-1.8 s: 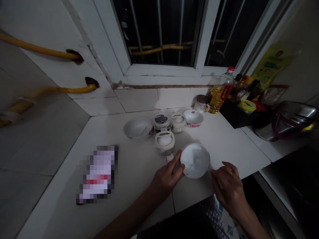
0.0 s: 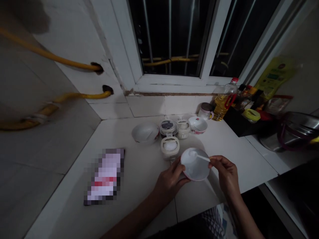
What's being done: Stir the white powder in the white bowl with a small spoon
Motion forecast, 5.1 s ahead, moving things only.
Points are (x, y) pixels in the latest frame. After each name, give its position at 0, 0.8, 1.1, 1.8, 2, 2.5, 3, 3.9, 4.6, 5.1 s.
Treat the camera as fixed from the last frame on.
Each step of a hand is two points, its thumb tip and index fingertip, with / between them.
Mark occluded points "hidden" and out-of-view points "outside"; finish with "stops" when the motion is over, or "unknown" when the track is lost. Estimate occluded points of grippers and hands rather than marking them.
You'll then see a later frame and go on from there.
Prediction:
small white bowl: (195, 164) (190, 168) (197, 166) (200, 171) (200, 170) (198, 168) (193, 167) (197, 167) (199, 169) (201, 173)
small white spoon: (200, 157) (179, 145) (200, 157) (198, 177) (198, 177) (204, 168) (185, 141) (200, 171) (204, 167) (200, 168)
left hand: (188, 176)/(186, 170) (189, 177)/(186, 170) (189, 178)/(187, 172) (188, 180)/(188, 175) (189, 180)/(188, 175) (189, 179)/(187, 173) (189, 178)/(187, 171) (189, 178)/(187, 172) (189, 180)/(187, 175) (188, 180)/(189, 177)
right hand: (211, 159)/(209, 161) (191, 150)/(182, 148) (211, 160)/(207, 160) (210, 179)/(205, 180) (208, 179)/(205, 185) (215, 169)/(213, 171) (196, 146)/(191, 147) (213, 178)/(209, 178) (213, 174)/(208, 171) (213, 178)/(202, 173)

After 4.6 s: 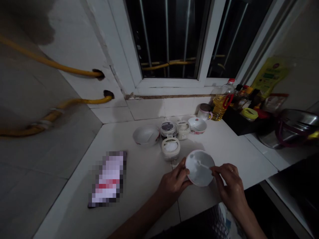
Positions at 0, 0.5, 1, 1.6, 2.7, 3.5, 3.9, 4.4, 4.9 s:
small white bowl: (200, 168) (202, 172) (203, 172) (202, 171) (203, 172) (199, 167) (193, 169) (192, 168) (199, 165)
small white spoon: (204, 166) (201, 166) (202, 179) (210, 163) (200, 177) (198, 152) (180, 146) (180, 144) (204, 160)
right hand: (214, 172)/(209, 169) (214, 176)/(203, 171) (216, 182)/(208, 178) (222, 177)/(213, 173) (209, 179)/(207, 184) (209, 155)/(207, 156) (188, 148)/(182, 149) (191, 148)/(183, 147) (214, 163)/(211, 162)

